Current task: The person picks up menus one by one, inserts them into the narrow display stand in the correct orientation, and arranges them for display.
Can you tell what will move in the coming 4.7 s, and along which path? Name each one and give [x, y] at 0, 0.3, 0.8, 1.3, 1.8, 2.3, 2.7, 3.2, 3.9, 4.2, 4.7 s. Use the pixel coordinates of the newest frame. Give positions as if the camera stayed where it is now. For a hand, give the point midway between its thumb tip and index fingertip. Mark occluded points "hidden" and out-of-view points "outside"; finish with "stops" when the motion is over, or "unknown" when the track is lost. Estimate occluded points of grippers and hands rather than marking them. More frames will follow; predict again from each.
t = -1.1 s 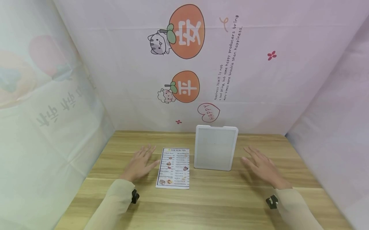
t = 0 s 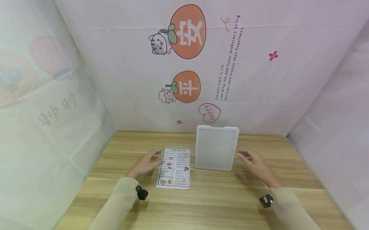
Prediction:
left hand: [166, 155] [168, 155] [169, 157] [168, 159] [165, 162] [164, 163] [163, 163] [164, 163] [166, 163] [166, 162] [164, 159]
right hand: [242, 153] [236, 156] [221, 159] [209, 165] [200, 167] [195, 168] [194, 168] [194, 168] [193, 168] [193, 168] [192, 163]

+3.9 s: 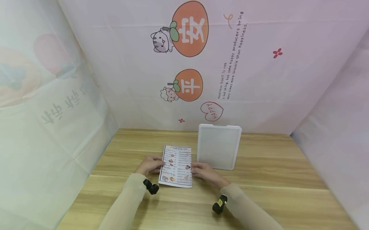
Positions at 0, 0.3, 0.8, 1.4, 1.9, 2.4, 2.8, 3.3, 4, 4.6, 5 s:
printed dim sum menu sheet: [176, 165] [175, 163] [175, 161] [175, 154] [177, 149] [178, 145] [182, 139] [189, 131] [203, 117] [213, 107] [219, 101]
left hand: [168, 162] [168, 161] [166, 158] [166, 153] [167, 149] [168, 145] [172, 139] [178, 131] [190, 117] [199, 108] [205, 103]
right hand: [195, 167] [195, 167] [194, 162] [194, 155] [195, 150] [197, 146] [201, 140] [208, 132] [222, 119] [234, 109] [240, 104]

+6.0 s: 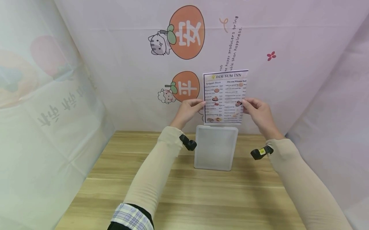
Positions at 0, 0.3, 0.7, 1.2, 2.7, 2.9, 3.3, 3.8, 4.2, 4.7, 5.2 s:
printed dim sum menu sheet: [224, 98] [224, 99] [224, 99] [224, 99] [222, 105] [222, 106] [221, 108] [221, 110] [220, 111] [220, 113] [220, 115]
left hand: [210, 102] [210, 102] [210, 103] [209, 104] [207, 106] [208, 106] [207, 108] [207, 111] [206, 112] [205, 113] [206, 115]
right hand: [246, 101] [246, 101] [245, 102] [244, 102] [241, 108] [241, 109] [241, 111] [241, 113] [240, 115] [239, 117] [239, 120]

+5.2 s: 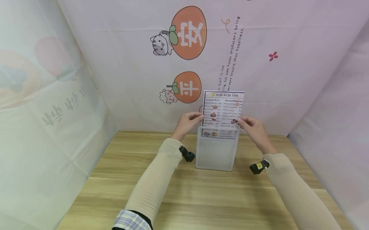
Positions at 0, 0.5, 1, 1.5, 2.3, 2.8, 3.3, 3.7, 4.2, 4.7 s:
printed dim sum menu sheet: [221, 116] [221, 119] [220, 121] [220, 123] [220, 123] [220, 123] stops

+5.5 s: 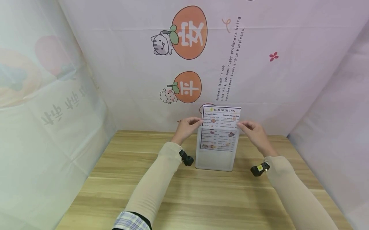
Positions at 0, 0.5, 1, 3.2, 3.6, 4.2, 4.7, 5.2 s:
printed dim sum menu sheet: [219, 130] [218, 131] [218, 132] [218, 134] [218, 136] stops

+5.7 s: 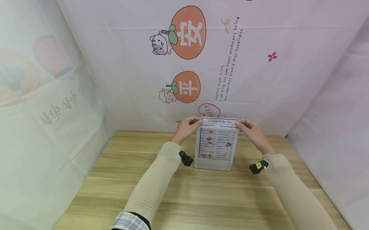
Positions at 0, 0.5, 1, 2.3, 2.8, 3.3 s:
printed dim sum menu sheet: [217, 139] [217, 141] [217, 142] [217, 143] [217, 144] [216, 147]
right hand: [240, 124] [239, 126] [239, 127] [239, 115] [237, 116] [237, 119]

